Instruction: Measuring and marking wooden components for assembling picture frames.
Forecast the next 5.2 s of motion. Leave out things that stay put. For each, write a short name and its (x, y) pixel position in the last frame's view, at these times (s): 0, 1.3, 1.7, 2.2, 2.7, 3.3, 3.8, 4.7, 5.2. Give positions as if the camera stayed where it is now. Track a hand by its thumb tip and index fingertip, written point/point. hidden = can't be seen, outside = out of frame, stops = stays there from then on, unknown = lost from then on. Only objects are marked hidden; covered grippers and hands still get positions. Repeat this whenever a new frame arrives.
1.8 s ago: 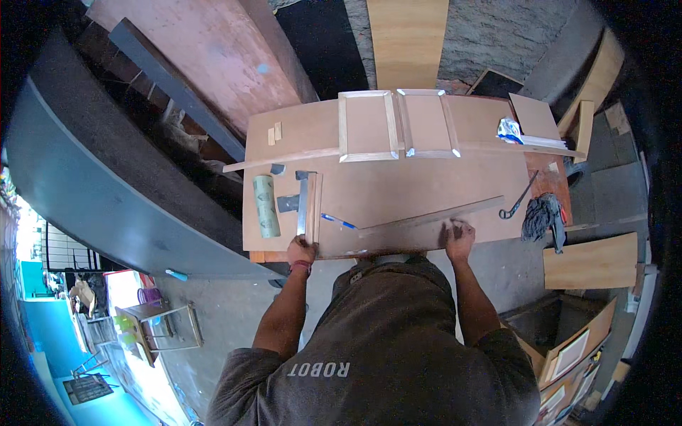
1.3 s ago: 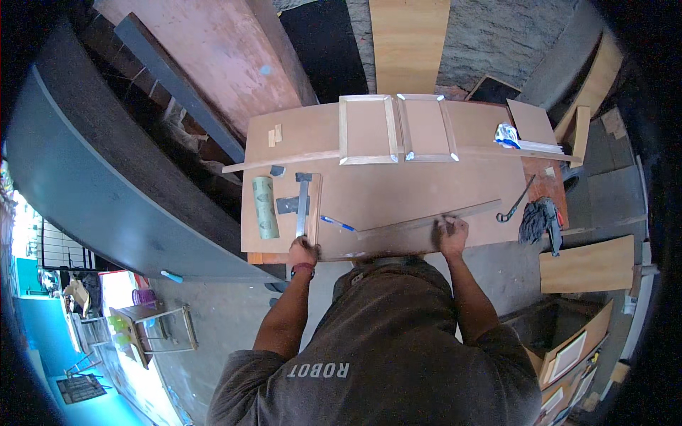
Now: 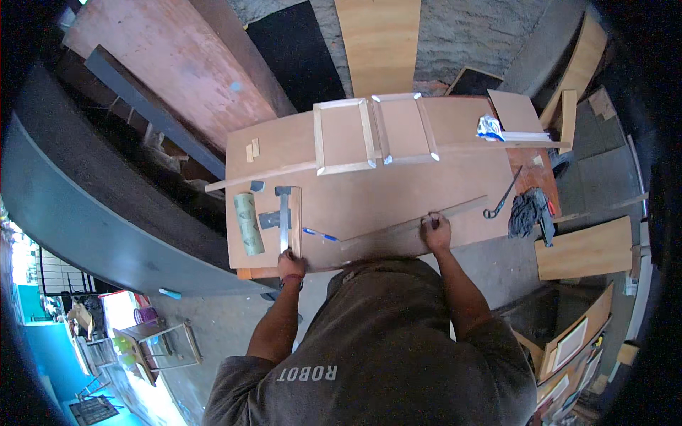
short wooden strip: (294, 222) (297, 222) (328, 238) (370, 239) (374, 239) (373, 245) (356, 244) (275, 225) (277, 222)
left hand: (302, 259)/(293, 252) (296, 256)/(287, 249) (309, 268)/(304, 258) (345, 251)/(346, 239) (339, 253)/(336, 242) (342, 258)/(338, 244) (319, 263)/(318, 250) (291, 257)/(281, 262) (292, 256)/(280, 257)
right hand: (425, 220)/(432, 216) (427, 226)/(432, 223) (431, 217)/(438, 214) (400, 238)/(397, 220) (407, 238)/(409, 227) (406, 243)/(407, 230) (394, 242)/(400, 225) (419, 223)/(428, 215) (460, 216)/(467, 211)

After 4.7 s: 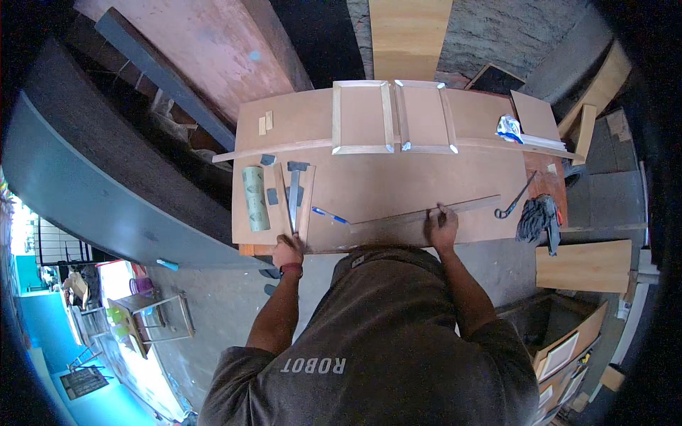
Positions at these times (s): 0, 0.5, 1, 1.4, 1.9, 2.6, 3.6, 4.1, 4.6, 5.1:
long wooden strip: (424, 214) (424, 214) (424, 214) (424, 214) (424, 214) (424, 214) (424, 214) (427, 213) (417, 221) (395, 242)
left hand: (296, 236)/(285, 241) (296, 234)/(284, 235) (301, 236)/(282, 230) (309, 243)/(289, 235) (325, 249)/(300, 239) (333, 269)/(305, 263) (355, 254)/(335, 236) (368, 240)/(354, 220) (379, 242)/(373, 221) (350, 271)/(344, 265)
right hand: (430, 213)/(440, 206) (471, 211)/(478, 206) (493, 216)/(504, 219) (490, 218)/(501, 219) (490, 215)/(493, 218) (491, 214)/(495, 221) (496, 217)/(502, 210) (469, 213)/(469, 198) (468, 215)/(465, 202) (478, 207)/(483, 197)

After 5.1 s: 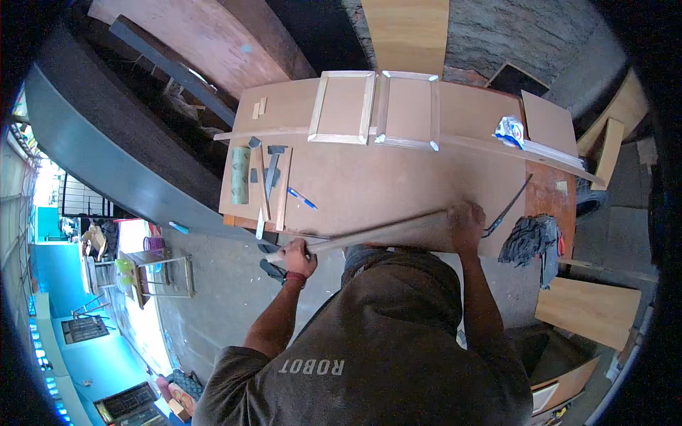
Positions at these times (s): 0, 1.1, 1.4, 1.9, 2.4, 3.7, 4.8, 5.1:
long wooden strip: (362, 235) (236, 230) (244, 225) (254, 212) (240, 256) (234, 244) (242, 232) (239, 226)
dark gray rag: (522, 240) (522, 240) (528, 235) (500, 200) (452, 190) (378, 202) (361, 241) (376, 234)
left hand: (312, 254)/(307, 248) (271, 276)/(269, 287) (274, 274)/(271, 285) (284, 263)/(281, 274) (281, 298)/(279, 311) (264, 291)/(265, 300) (253, 280)/(249, 284) (252, 273)/(252, 276)
right hand: (453, 212)/(462, 202) (506, 208)/(520, 206) (530, 228)/(545, 228) (511, 183)/(511, 174) (442, 188)/(442, 172) (378, 213)/(373, 201) (357, 251)/(357, 237) (383, 240)/(388, 227)

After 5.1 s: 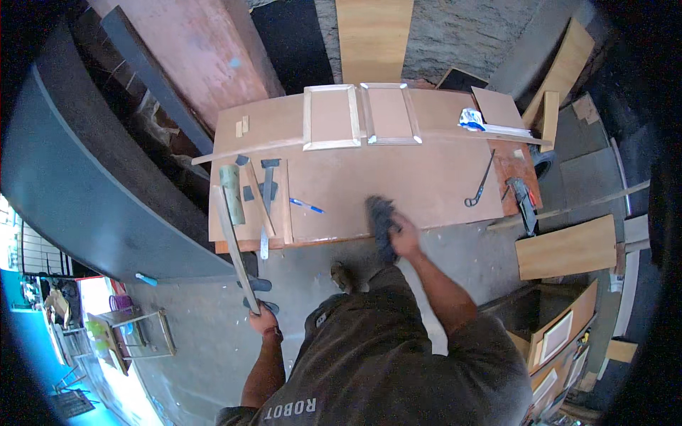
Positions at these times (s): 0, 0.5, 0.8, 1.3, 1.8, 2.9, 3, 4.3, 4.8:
long wooden strip: (234, 252) (230, 265) (236, 261) (235, 259) (264, 251) (263, 250) (263, 249) (246, 193) (250, 178)
dark gray rag: (382, 227) (349, 238) (401, 212) (424, 186) (470, 162) (476, 160) stops
rectangular MDF panel: (498, 108) (498, 108) (498, 108) (498, 108) (498, 108) (504, 100) (505, 99) (511, 127) (424, 138)
left hand: (260, 301)/(259, 305) (262, 312)/(259, 318) (265, 310)/(261, 315) (279, 302)/(275, 317) (310, 294)/(303, 307) (308, 300)/(302, 319) (308, 296)/(301, 315) (271, 247)/(269, 247) (277, 238)/(276, 238)
right hand: (393, 228)/(393, 216) (352, 245)/(347, 233) (406, 213)/(405, 201) (421, 197)/(416, 182) (468, 154)/(469, 150) (493, 117)/(496, 117) (496, 115)/(500, 116) (524, 192)/(529, 183) (459, 200)/(464, 194)

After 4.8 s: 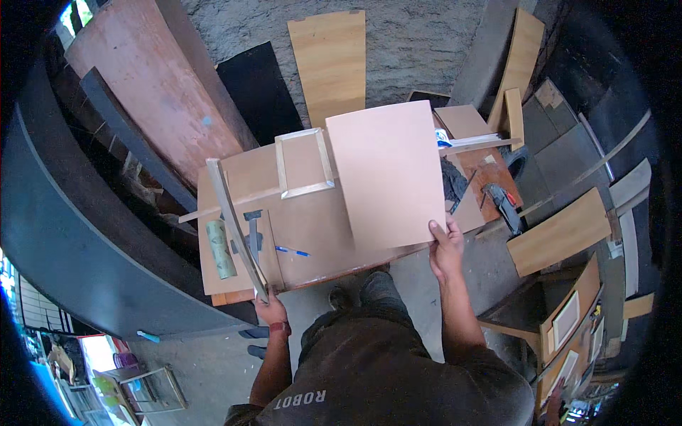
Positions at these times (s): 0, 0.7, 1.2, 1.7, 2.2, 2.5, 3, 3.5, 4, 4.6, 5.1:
long wooden strip: (235, 232) (189, 242) (186, 256) (200, 239) (240, 218) (306, 210) (367, 244) (360, 245) (286, 223) (244, 234) (247, 248)
rectangular MDF panel: (387, 174) (329, 224) (368, 243) (371, 236) (368, 234) stops
left hand: (269, 286)/(268, 286) (250, 285)/(257, 289) (248, 294)/(254, 294) (255, 291)/(260, 295) (268, 286)/(267, 289) (286, 284)/(280, 288) (314, 291)/(304, 286) (309, 291)/(300, 282) (290, 294)/(282, 288) (262, 277)/(250, 275) (282, 271)/(271, 267)
right hand: (434, 222)/(438, 215) (403, 245)/(401, 252) (402, 263)/(405, 260) (400, 256)/(404, 252) (402, 249)/(408, 249) (407, 223)/(407, 221) (395, 217)/(389, 215) (395, 213)/(388, 212) (374, 224)/(368, 223) (373, 236)/(368, 235) (387, 238)/(383, 239)

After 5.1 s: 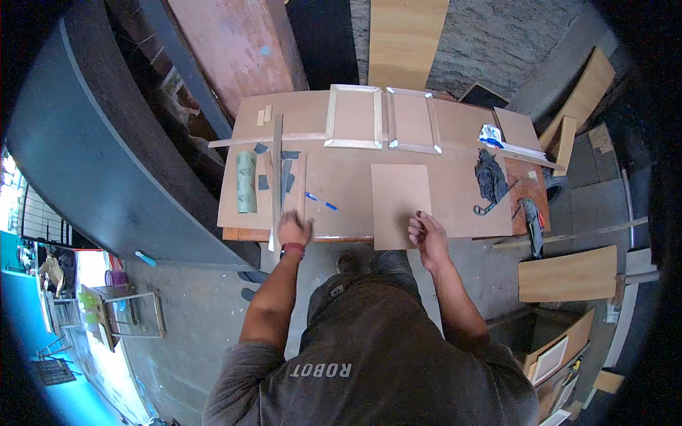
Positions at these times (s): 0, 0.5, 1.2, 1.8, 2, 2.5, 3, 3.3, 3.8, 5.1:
short wooden strip: (302, 190) (305, 193) (345, 192) (346, 191) (350, 192) (378, 208) (378, 206) (380, 205) (382, 204) (372, 203)
left hand: (304, 220)/(294, 213) (304, 225)/(296, 219) (335, 243)/(349, 229) (345, 248)/(349, 233) (356, 241)/(347, 230) (373, 255)/(370, 249) (375, 259)/(377, 257) (377, 255)/(378, 256) (382, 249)/(382, 250) (377, 254)/(380, 251)
right hand: (424, 214)/(419, 215) (410, 216)/(405, 214) (355, 225)/(353, 206) (355, 225)/(354, 208) (361, 225)/(359, 215) (386, 230)/(382, 221) (381, 231)/(389, 220) (378, 232)/(388, 215) (384, 230)/(390, 217) (373, 239)/(380, 215)

